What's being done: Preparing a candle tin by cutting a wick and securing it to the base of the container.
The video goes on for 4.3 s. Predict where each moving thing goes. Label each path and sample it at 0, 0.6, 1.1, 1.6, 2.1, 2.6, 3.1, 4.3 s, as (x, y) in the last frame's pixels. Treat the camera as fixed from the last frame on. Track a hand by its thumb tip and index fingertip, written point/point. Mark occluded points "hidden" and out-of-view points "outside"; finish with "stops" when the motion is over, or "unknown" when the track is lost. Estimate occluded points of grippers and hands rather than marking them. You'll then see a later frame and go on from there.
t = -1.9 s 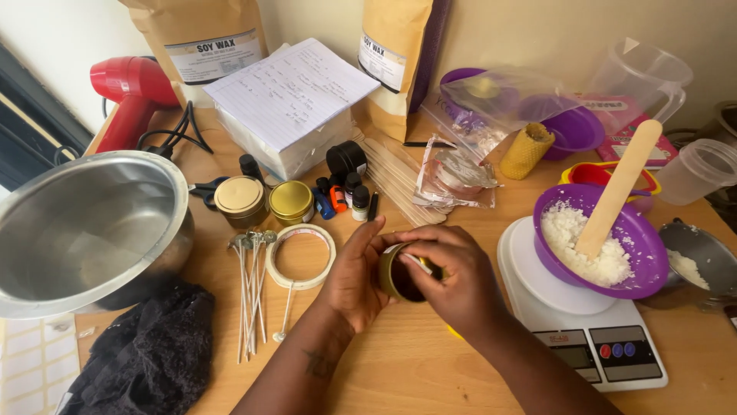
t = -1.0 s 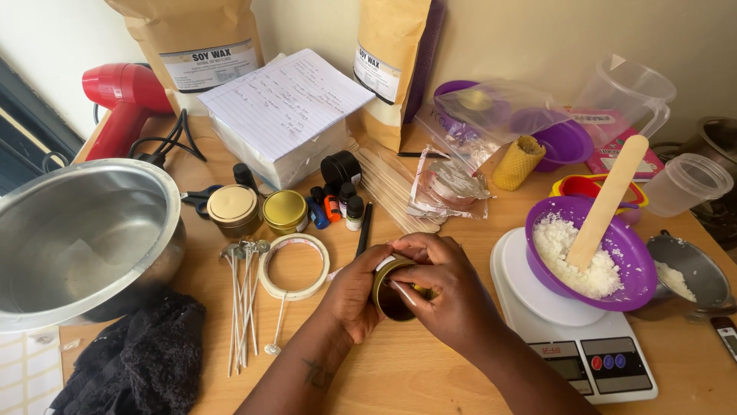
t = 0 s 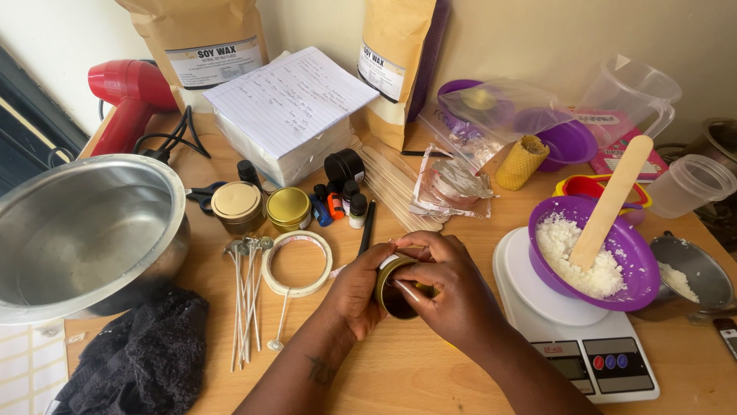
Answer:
open gold candle tin: (398, 286) (399, 286) (400, 287) (398, 285) (399, 286) (395, 286) (396, 287) (402, 269)
short white wick with metal tab: (408, 292) (408, 291) (411, 292) (410, 289) (411, 290) (410, 291) (409, 293) (416, 273)
right hand: (396, 283)/(391, 280) (396, 283)/(392, 279) (397, 284)/(392, 282) (398, 284)/(391, 273) (396, 285)/(390, 277) (401, 287)/(391, 274) (395, 288)/(389, 278) (403, 272)/(400, 265)

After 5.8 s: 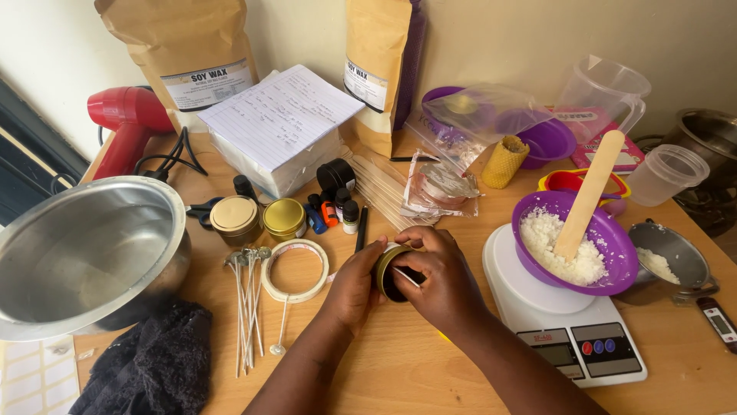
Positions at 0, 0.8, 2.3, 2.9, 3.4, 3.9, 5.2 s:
open gold candle tin: (396, 272) (393, 271) (393, 273) (393, 273) (394, 274) (393, 273) (398, 246)
short white wick with metal tab: (407, 277) (403, 275) (405, 280) (404, 278) (407, 280) (406, 278) (397, 239)
left hand: (387, 240)/(394, 258) (380, 233)/(388, 256) (387, 236)/(394, 256) (385, 237)/(394, 255) (388, 238)/(396, 260) (386, 238)/(394, 260) (378, 229)/(372, 212)
right hand: (392, 272)/(392, 267) (393, 270)/(391, 266) (392, 272)/(390, 267) (393, 272)/(392, 269) (393, 274)/(394, 269) (394, 272)/(392, 269) (391, 278)/(410, 215)

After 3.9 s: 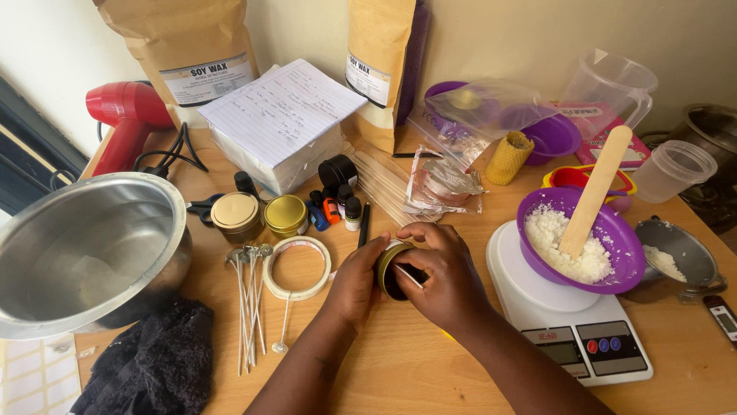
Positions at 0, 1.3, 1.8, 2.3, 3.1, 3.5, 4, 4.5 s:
open gold candle tin: (396, 271) (401, 244) (390, 259) (386, 261) (403, 237) (403, 238) (396, 248) (406, 257)
short white wick with metal tab: (409, 276) (400, 237) (384, 254) (381, 256) (403, 235) (403, 237) (396, 244) (416, 263)
left hand: (388, 235)/(397, 257) (381, 226)/(374, 209) (387, 235)/(388, 230) (380, 231)/(380, 225) (417, 274)/(391, 209) (419, 271)/(391, 207) (369, 220)/(396, 222) (386, 234)/(398, 236)
right hand: (396, 269)/(395, 266) (394, 276)/(414, 212) (384, 288)/(395, 219) (380, 291)/(393, 220) (394, 270)/(430, 200) (393, 270)/(423, 202) (382, 281)/(407, 215) (401, 255)/(408, 251)

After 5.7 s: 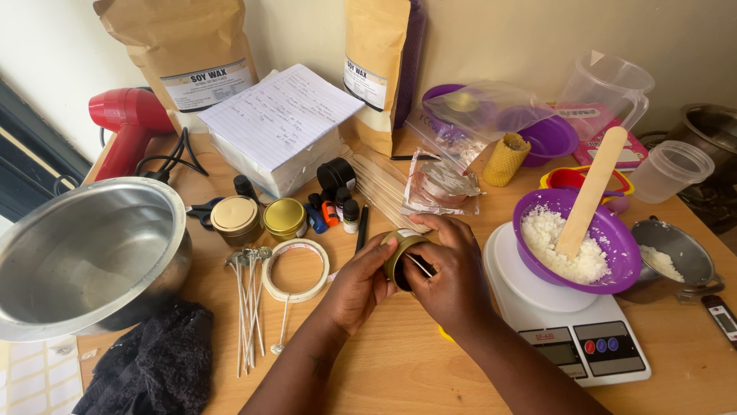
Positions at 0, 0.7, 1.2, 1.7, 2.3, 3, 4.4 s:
open gold candle tin: (405, 259) (404, 262) (404, 264) (404, 263) (398, 257) (387, 257) (387, 253)
short white wick with metal tab: (417, 265) (416, 269) (416, 269) (417, 270) (403, 262) (387, 257) (387, 250)
left hand: (395, 240)/(407, 233) (392, 233)/(406, 236) (391, 235)/(404, 244) (392, 232)/(406, 245) (377, 225)/(395, 237) (365, 222)/(384, 233) (371, 220)/(401, 234)
right hand: (405, 257)/(405, 256) (402, 258)/(403, 258) (401, 260)/(403, 261) (406, 258)/(405, 262) (397, 258)/(394, 248) (370, 298)/(392, 215) (382, 295)/(397, 221)

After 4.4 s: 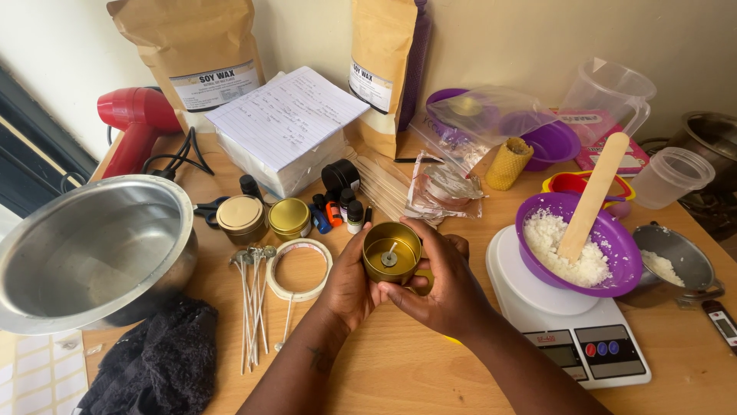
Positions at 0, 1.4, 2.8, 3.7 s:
short white wick with metal tab: (391, 251) (391, 258) (389, 268) (388, 266)
left hand: (376, 221)/(405, 235) (377, 222)/(401, 235) (371, 230)/(381, 237) (370, 232)/(381, 239)
right hand: (386, 296)/(401, 222) (388, 294)/(397, 227) (387, 291)/(396, 241) (384, 289)/(392, 238)

